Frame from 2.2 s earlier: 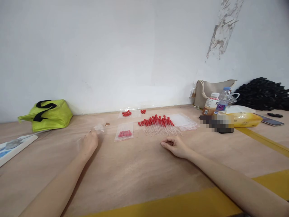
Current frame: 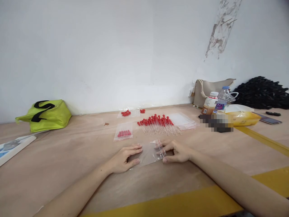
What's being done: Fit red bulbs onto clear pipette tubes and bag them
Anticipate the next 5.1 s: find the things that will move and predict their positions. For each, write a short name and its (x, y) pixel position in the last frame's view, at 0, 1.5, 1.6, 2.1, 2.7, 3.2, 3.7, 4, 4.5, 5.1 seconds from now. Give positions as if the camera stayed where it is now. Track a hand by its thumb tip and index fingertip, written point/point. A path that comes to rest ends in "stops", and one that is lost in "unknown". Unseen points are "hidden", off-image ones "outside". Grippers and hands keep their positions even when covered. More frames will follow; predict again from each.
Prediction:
clear zip bag: (149, 153) (152, 149) (151, 149) stops
clear pipette with red bulb: hidden (165, 136) (159, 140) (151, 149) (152, 151) stops
clear pipette with red bulb: hidden hidden hidden hidden hidden (173, 125) (161, 140) (156, 143) (151, 149) (151, 149)
left hand: (140, 161)/(145, 150) (140, 157)/(143, 141) (140, 157)/(143, 141) (141, 157)/(144, 145) (139, 156)/(144, 151) (139, 157)/(145, 150) (140, 156)/(144, 145) (140, 156)/(143, 145) (140, 157)/(144, 146) (139, 157)/(144, 149)
right hand: (164, 161)/(159, 157) (169, 129)/(172, 132) (166, 134)/(169, 136) (160, 144)/(159, 145) (153, 115)/(155, 116) (175, 112)/(176, 117) (169, 133)/(171, 134) (162, 143)/(163, 141) (165, 134)/(164, 135) (167, 113)/(169, 116)

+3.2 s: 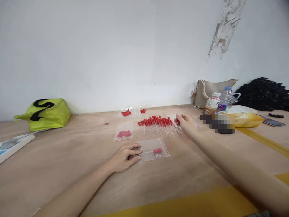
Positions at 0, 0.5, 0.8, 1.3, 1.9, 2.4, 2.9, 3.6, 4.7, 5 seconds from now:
clear pipette with red bulb: (174, 126) (162, 141) (157, 145) (151, 150) stops
clear pipette with red bulb: hidden hidden hidden hidden (170, 123) (171, 134) (166, 138) (151, 148) stops
clear pipette with red bulb: hidden hidden hidden hidden hidden hidden hidden hidden (169, 120) (172, 133)
right hand: (176, 112)/(177, 117) (170, 134)/(171, 135) (163, 144)/(164, 142) (166, 135)/(165, 136) (168, 113)/(169, 116) (177, 122)/(178, 127) (172, 131)/(174, 134) (161, 143)/(162, 141) (172, 108)/(172, 113) (175, 123)/(177, 128)

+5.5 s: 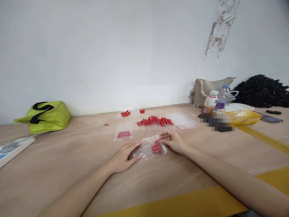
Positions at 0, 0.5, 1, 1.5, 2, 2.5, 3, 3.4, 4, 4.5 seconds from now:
clear zip bag: (149, 148) (150, 148) (150, 147) (149, 147) (149, 147) (149, 148) (150, 150) (153, 139) (115, 133) (112, 133)
clear pipette with red bulb: (154, 142) (147, 142) (147, 142) (147, 142) (147, 142) hidden hidden hidden hidden hidden
clear pipette with red bulb: hidden hidden (163, 121) (171, 123) (161, 135) (151, 142) hidden hidden hidden hidden
left hand: (139, 156)/(143, 142) (139, 157)/(145, 149) (139, 157)/(144, 149) (139, 157)/(143, 148) (139, 157)/(144, 148) (139, 157)/(143, 143) (138, 156)/(143, 144) (134, 143)/(133, 147) (117, 133)/(117, 132) (109, 132)/(108, 130)
right hand: (160, 141)/(161, 136) (164, 133)/(163, 131) (161, 118)/(161, 119) (172, 113)/(173, 114) (166, 128)/(168, 130) (158, 138)/(157, 136) (159, 141)/(162, 142) (163, 131)/(164, 132) (159, 128)/(160, 129) (178, 126)/(177, 125)

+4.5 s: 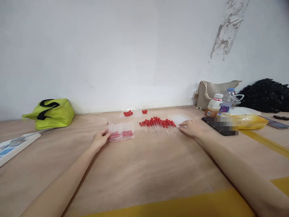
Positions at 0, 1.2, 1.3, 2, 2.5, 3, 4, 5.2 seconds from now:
clear pipette with red bulb: hidden hidden hidden (162, 121) (175, 136) (173, 139) (153, 151) (152, 151)
left hand: (111, 131)/(111, 129) (141, 159)/(149, 149) (143, 167)/(153, 159) (142, 166)/(150, 152) (142, 163)/(149, 150) (142, 164)/(148, 152) (142, 164)/(149, 153) (140, 158)/(145, 155)
right hand: (180, 128)/(180, 126) (158, 141)/(160, 141) (160, 135)/(162, 132) (159, 114)/(161, 116) (179, 126)/(181, 129) (177, 129)/(179, 131) (160, 150)/(157, 148) (166, 123)/(169, 113)

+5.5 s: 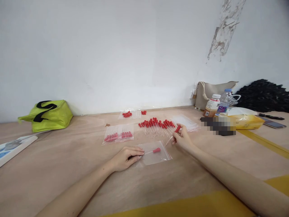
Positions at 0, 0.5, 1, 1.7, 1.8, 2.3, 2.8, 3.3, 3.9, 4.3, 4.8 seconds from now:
clear pipette with red bulb: (174, 134) (163, 141) (153, 148) (150, 146) stops
clear pipette with red bulb: hidden hidden hidden hidden hidden hidden (172, 133) (162, 142) (151, 149) (150, 147) (150, 147)
left hand: (140, 158)/(147, 154) (140, 158)/(145, 152) (140, 157)/(144, 148) (140, 157)/(147, 153) (140, 157)/(147, 153) (140, 157)/(147, 152) (140, 157)/(147, 151) (140, 157)/(147, 151) (140, 157)/(147, 154) (139, 157)/(147, 152) (140, 158)/(148, 154)
right hand: (172, 132)/(176, 124) (169, 134)/(168, 134) (160, 145)/(159, 144) (164, 126)/(165, 124) (163, 125)/(164, 122) (163, 125)/(162, 120) (171, 132)/(173, 124) (165, 141)/(165, 138) (165, 143)/(161, 136) (170, 125)/(172, 126) (168, 124)/(171, 124)

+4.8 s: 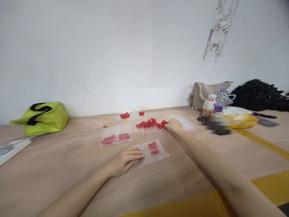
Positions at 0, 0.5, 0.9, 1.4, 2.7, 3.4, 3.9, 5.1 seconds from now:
clear pipette with red bulb: hidden (172, 132) (166, 139) (158, 145) (149, 150) (149, 150) (149, 150) hidden
clear pipette with red bulb: hidden hidden hidden hidden hidden (172, 138) (167, 144) (155, 152)
right hand: (166, 125)/(169, 125) (169, 132)/(173, 122) (165, 137)/(167, 133) (162, 148)/(161, 143) unknown

